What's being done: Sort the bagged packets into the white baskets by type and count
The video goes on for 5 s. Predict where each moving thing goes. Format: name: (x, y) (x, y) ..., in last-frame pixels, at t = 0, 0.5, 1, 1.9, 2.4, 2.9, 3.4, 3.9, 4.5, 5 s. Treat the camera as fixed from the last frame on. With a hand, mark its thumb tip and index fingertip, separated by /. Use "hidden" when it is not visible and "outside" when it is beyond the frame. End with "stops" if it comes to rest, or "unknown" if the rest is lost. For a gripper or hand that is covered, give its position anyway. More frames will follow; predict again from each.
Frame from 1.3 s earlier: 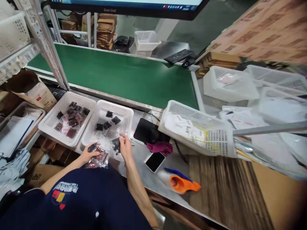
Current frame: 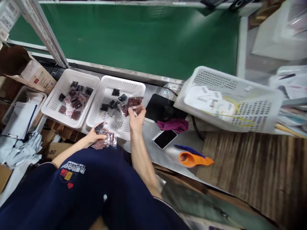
bunch of brown and black bagged packets: (105, 137) (100, 137) (99, 131) (112, 124) hidden hidden hidden hidden hidden hidden
brown bagged packet: (134, 104) (115, 104) (115, 104) hidden hidden hidden hidden hidden hidden hidden
brown bagged packet: hidden (118, 132) (126, 98) stops
black bagged packet: hidden hidden hidden hidden (88, 138) (113, 129) (98, 123) (101, 124) hidden hidden
bunch of brown bagged packets: hidden hidden (73, 108) (73, 108) (73, 108) (75, 109) (82, 108) (91, 113) (103, 119) (104, 119)
left hand: (107, 137)/(106, 124) (104, 136)/(104, 123) (99, 123)/(101, 122) (97, 125)/(101, 121) (86, 111)/(87, 107) (80, 117)/(82, 107) (85, 104)/(80, 102) (95, 113)/(90, 111) (95, 113)/(97, 111) (100, 117)/(100, 110)
right hand: (129, 110)/(134, 108) (116, 128)/(117, 129) (100, 137)/(103, 127) (110, 122)/(116, 115) (93, 140)/(91, 141) (114, 133)/(115, 134) (101, 125)/(101, 124) (105, 127)/(106, 128) (101, 121)/(104, 116) (108, 118)/(114, 110)

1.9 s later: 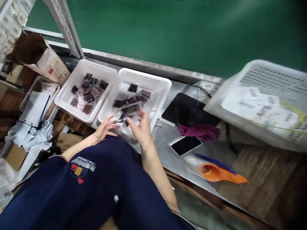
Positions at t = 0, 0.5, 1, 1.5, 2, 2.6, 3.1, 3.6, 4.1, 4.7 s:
black bagged packet: hidden (100, 134) (127, 127) (112, 119) (115, 120) hidden hidden hidden hidden hidden
bunch of brown bagged packets: (88, 106) (88, 106) (88, 102) (97, 102) (105, 108) (118, 116) (118, 115) (129, 112) (129, 112) hidden
bunch of dark bagged packets: (101, 84) (101, 84) (101, 84) (101, 84) (101, 84) (101, 84) (101, 84) (101, 85) (101, 84) (111, 118)
left hand: (110, 121)/(114, 117) (100, 105)/(101, 101) (92, 110)/(95, 100) (99, 98)/(94, 95) (110, 108)/(104, 106) (111, 108)/(112, 107) (115, 113)/(115, 106) (104, 84)/(96, 75) (103, 87)/(102, 81) (110, 116)/(113, 111)
right hand: (125, 119)/(133, 112) (105, 136)/(102, 136) (128, 132)/(129, 132) (115, 122)/(114, 120) (120, 125)/(120, 126) (116, 118)/(118, 112) (123, 115)/(130, 107) (134, 117)/(150, 109) (125, 122)/(128, 116) (120, 115)/(121, 106)

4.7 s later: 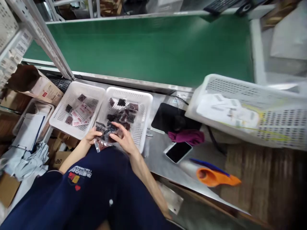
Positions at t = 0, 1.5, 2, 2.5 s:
bunch of dark bagged packets: (104, 135) (106, 142) (128, 124) (125, 122)
black bagged packet: (112, 130) (130, 119) hidden hidden
left hand: (103, 134)/(105, 128) (107, 138)/(112, 134) (97, 118)/(97, 113) (89, 95)/(90, 97)
right hand: (111, 133)/(112, 123) (125, 129)/(131, 121) (129, 127)/(139, 117) (132, 149)/(133, 146)

